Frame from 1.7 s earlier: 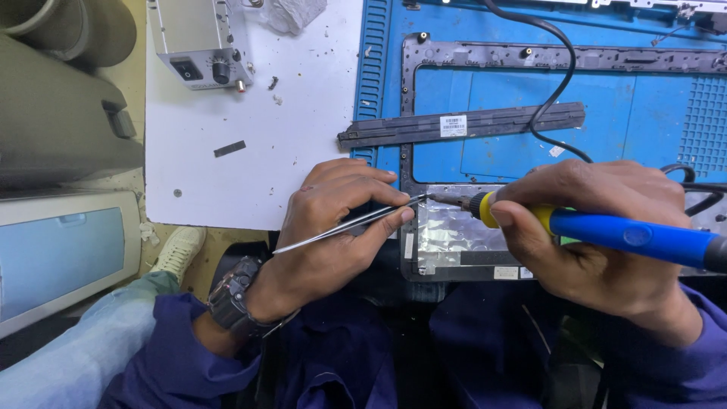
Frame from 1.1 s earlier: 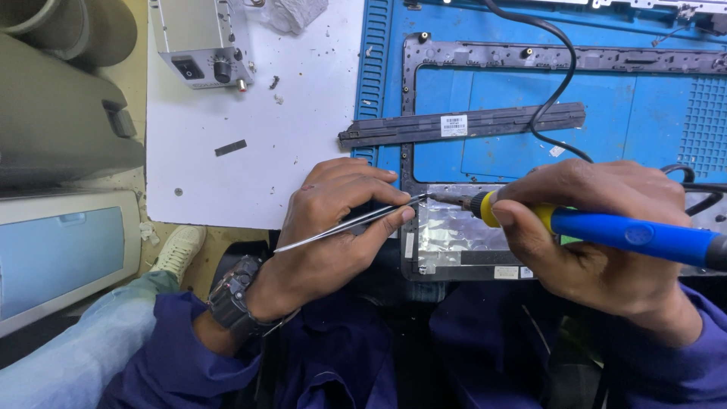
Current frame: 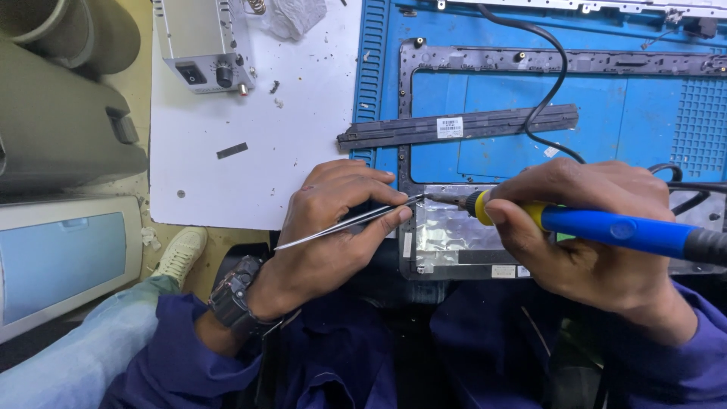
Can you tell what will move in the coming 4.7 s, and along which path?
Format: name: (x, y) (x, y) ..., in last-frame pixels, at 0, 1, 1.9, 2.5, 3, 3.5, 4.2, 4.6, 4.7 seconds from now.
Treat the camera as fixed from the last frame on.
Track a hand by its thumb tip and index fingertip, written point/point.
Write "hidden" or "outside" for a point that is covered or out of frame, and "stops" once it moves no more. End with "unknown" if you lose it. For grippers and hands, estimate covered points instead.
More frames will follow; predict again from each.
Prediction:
blue and yellow soldering iron: (576, 223) (560, 219) stops
right hand: (485, 204)/(499, 208) (473, 206)/(484, 213) (475, 211)/(484, 213) (475, 213)/(486, 215) (475, 218)/(486, 221) (476, 218)/(486, 217) (472, 215)/(482, 215) stops

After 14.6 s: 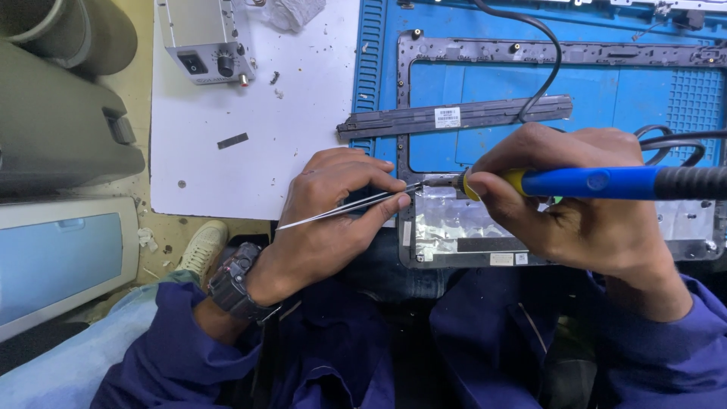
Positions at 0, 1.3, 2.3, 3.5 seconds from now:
blue and yellow soldering iron: (558, 183) (557, 182) (559, 182) (599, 281)
metal tweezers: (350, 207) (350, 206) (350, 207) (340, 225)
left hand: (406, 200)/(402, 188) (407, 201)/(403, 187) (408, 201)/(403, 189) (387, 175)/(386, 178)
right hand: (468, 185)/(478, 188) (467, 185)/(477, 186) (469, 182)/(480, 186) (547, 268)/(571, 262)

